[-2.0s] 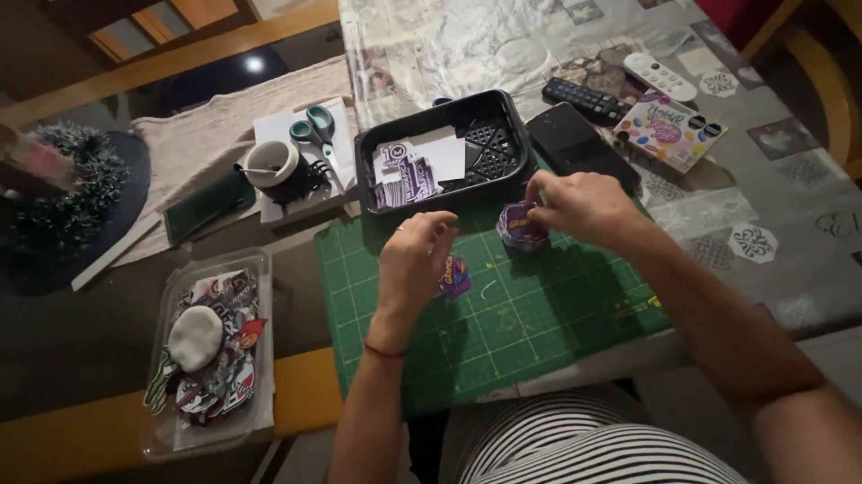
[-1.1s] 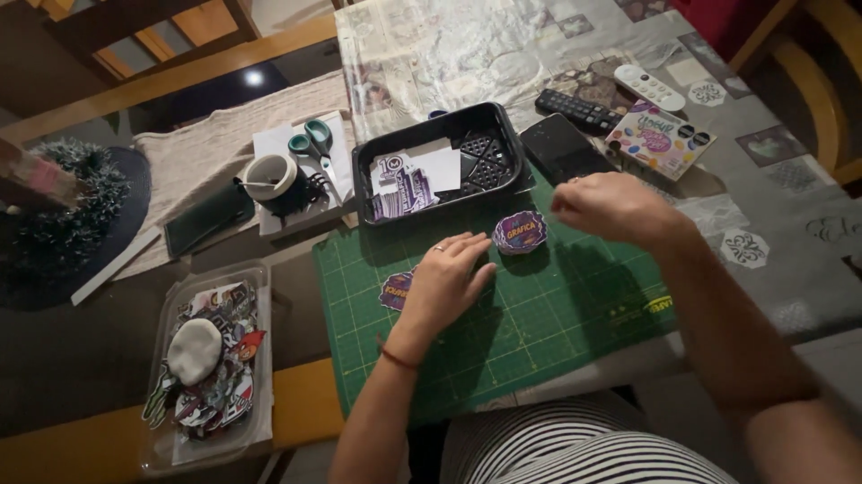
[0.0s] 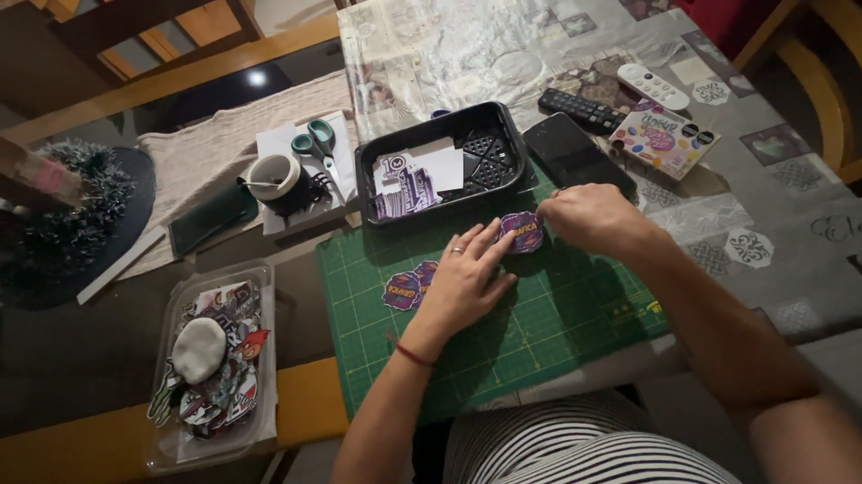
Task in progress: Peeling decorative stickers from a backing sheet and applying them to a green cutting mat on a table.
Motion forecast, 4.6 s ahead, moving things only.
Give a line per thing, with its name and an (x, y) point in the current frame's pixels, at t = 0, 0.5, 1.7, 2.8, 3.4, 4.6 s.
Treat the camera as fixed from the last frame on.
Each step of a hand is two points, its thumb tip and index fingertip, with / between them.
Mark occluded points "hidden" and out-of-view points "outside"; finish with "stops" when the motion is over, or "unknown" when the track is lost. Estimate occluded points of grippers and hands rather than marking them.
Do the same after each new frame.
purple Grafica sticker: (403, 290) (406, 292) (428, 238) (478, 237) (482, 238) (507, 223)
left hand: (513, 280)/(515, 230) (418, 280)/(410, 249) (442, 248)/(432, 216) (473, 250)/(469, 252) (480, 255)/(478, 256) (464, 251)/(464, 254)
right hand: (550, 223)/(549, 218) (521, 263)/(491, 214) (501, 249)/(485, 201) (498, 233)/(495, 223) stops

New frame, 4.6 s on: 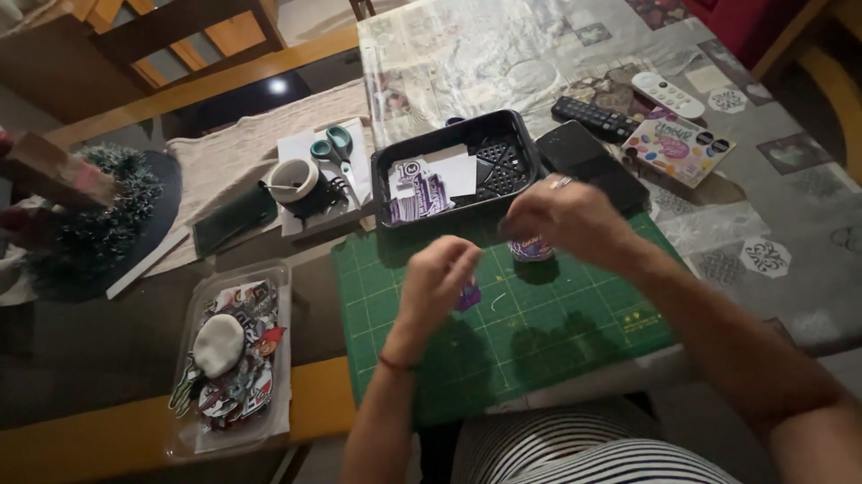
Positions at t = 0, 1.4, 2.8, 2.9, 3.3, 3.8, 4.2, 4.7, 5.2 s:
purple Grafica sticker: (517, 227) hidden (530, 241) (530, 241) hidden hidden hidden hidden hidden
purple Grafica sticker: hidden (463, 246) (501, 220) (524, 210) (524, 241) stops
left hand: (475, 254)/(475, 258) (457, 255)/(448, 238) (486, 263)/(483, 254) (470, 261)/(468, 249) (423, 262)/(420, 245) (510, 291)/(510, 254) (512, 293)/(516, 250) (515, 293)/(516, 245) (461, 272)/(465, 234)
right hand: (511, 232)/(507, 224) (499, 241)/(499, 228) (519, 218)/(511, 209) (529, 200)/(521, 191) (521, 232)/(518, 220) (561, 241)/(567, 239) (559, 238)/(566, 238) (562, 234)/(561, 235) (568, 228)/(559, 226)

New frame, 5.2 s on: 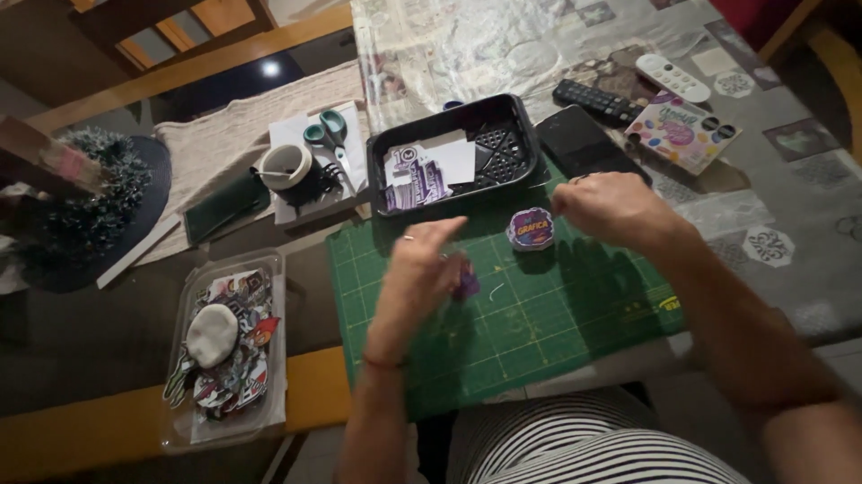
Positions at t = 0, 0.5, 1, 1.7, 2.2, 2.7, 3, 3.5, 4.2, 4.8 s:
purple Grafica sticker: (436, 275) (441, 275) (447, 256) (482, 246) (481, 255) (478, 235) (488, 229) (529, 229) hidden hidden
left hand: (461, 262)/(465, 222) (448, 293)/(438, 262) (455, 255)/(454, 248) (478, 255)/(474, 247) (481, 263)/(490, 259) (475, 253)/(489, 256) (479, 257)/(493, 248) (429, 271)/(424, 247) (437, 282)/(430, 255) (437, 281)/(431, 258)
right hand: (570, 217)/(561, 215) (560, 206)/(553, 200) (502, 241)/(508, 227) (491, 245)/(498, 239) (488, 249)/(488, 243) (511, 223)/(494, 217) (509, 224)/(503, 218) (539, 214)/(551, 214) (518, 257)/(505, 205) (512, 245)/(505, 203)

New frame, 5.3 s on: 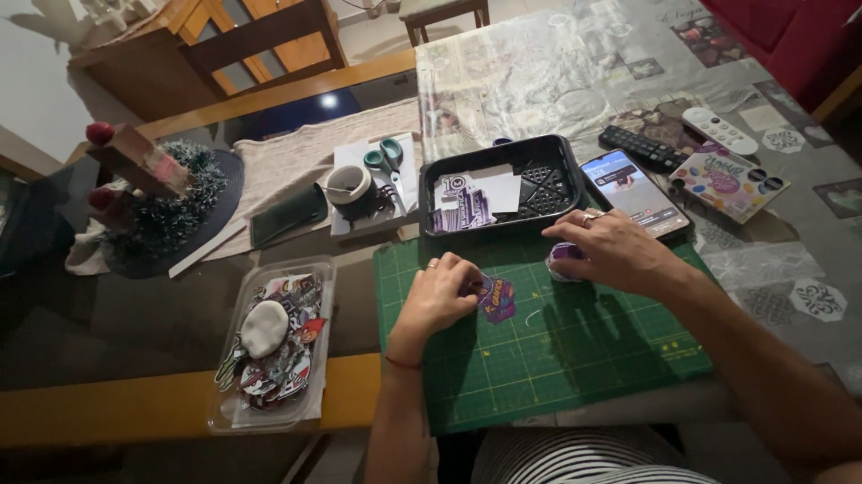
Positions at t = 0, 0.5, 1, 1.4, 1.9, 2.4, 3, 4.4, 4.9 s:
purple Grafica sticker: (477, 285) (477, 284) (480, 278) (510, 270) (519, 267) (518, 271) (572, 256) hidden hidden
purple Grafica sticker: (497, 296) (497, 296) (497, 296) (497, 296) (497, 296) (497, 296) (497, 296) (496, 282) (491, 278)
left hand: (475, 299)/(478, 278) (478, 299)/(476, 275) (476, 297)/(479, 274) (518, 277)/(510, 264) (525, 272)/(522, 278) (524, 275)/(519, 295) (478, 280)/(480, 262) (510, 298)/(478, 276) (489, 277)/(482, 279)
right hand: (554, 270)/(548, 239) (553, 270)/(548, 240) (552, 263)/(546, 238) (534, 280)/(530, 264) (534, 269)/(536, 267) (533, 266)/(527, 263) (579, 255)/(568, 242) (553, 249)/(552, 233) (553, 250)/(550, 235)

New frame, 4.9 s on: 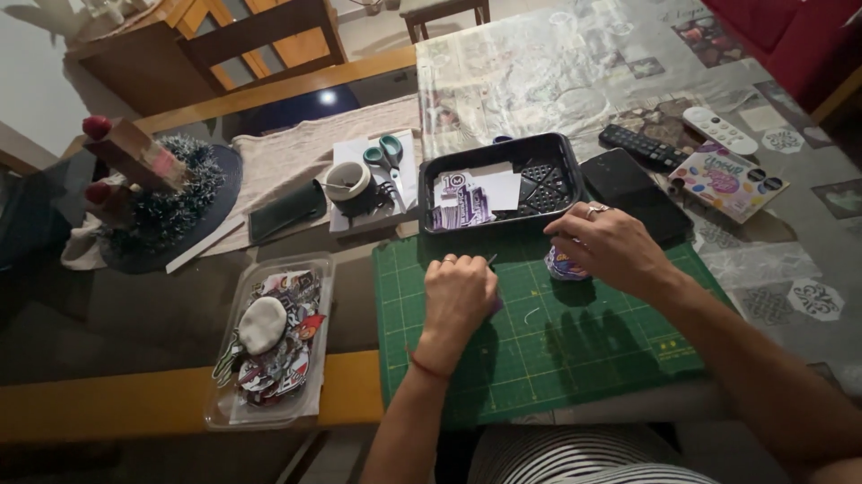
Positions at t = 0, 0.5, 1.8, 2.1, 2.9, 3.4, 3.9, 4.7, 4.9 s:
purple Grafica sticker: (492, 276) (543, 268) (570, 259) (570, 259) hidden hidden hidden hidden hidden
purple Grafica sticker: hidden hidden (485, 302) (484, 301) (519, 265) (528, 264) (569, 257) hidden hidden
left hand: (489, 274)/(482, 276) (527, 269)/(541, 251) (479, 316)/(484, 282) (482, 316)/(483, 285) (519, 273)/(512, 262) (527, 276)/(524, 281) (535, 281)/(537, 272) (558, 318)/(560, 296) (557, 320)/(555, 302)
right hand: (554, 247)/(551, 233) (549, 245)/(536, 230) (563, 237)/(554, 224) (563, 237)/(554, 224) (534, 269)/(534, 263) (537, 260)/(535, 255) (564, 246)/(558, 240) (544, 259)/(555, 251) (540, 261)/(557, 256)

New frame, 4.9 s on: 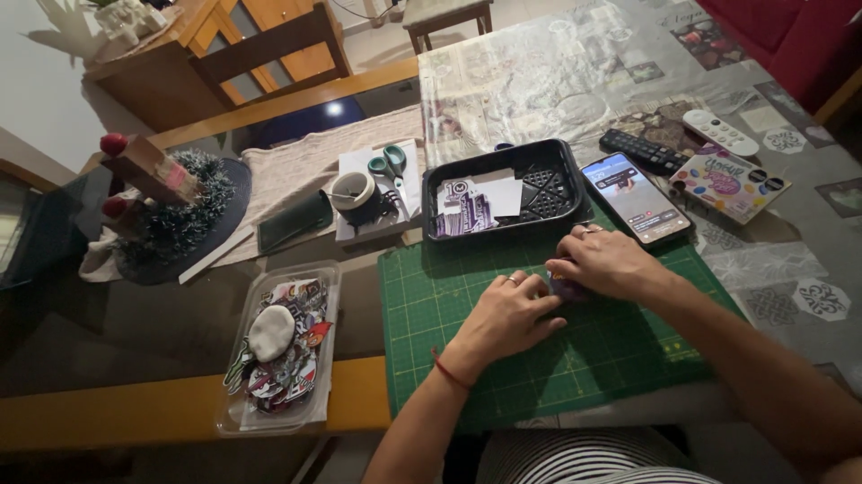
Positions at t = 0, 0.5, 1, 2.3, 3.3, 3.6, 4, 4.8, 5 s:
stack of purple stickers: (568, 282) (568, 283) (573, 277) (570, 288) (578, 292) (579, 293) (578, 298) (588, 295) (588, 290)
left hand: (562, 324)/(559, 306) (565, 324)/(559, 308) (562, 324)/(561, 307) (570, 332)/(566, 314) (575, 327)/(570, 310) (576, 327)/(569, 311) (575, 328)/(566, 313) (575, 327)/(565, 312) (610, 369)/(600, 342)
right hand: (544, 266)/(561, 261) (540, 260)/(562, 265) (555, 267)/(563, 260) (545, 271)/(555, 258) (548, 268)/(576, 273) (553, 270)/(573, 272) (554, 276)/(573, 272) (581, 298)/(562, 272) (579, 296)/(561, 273)

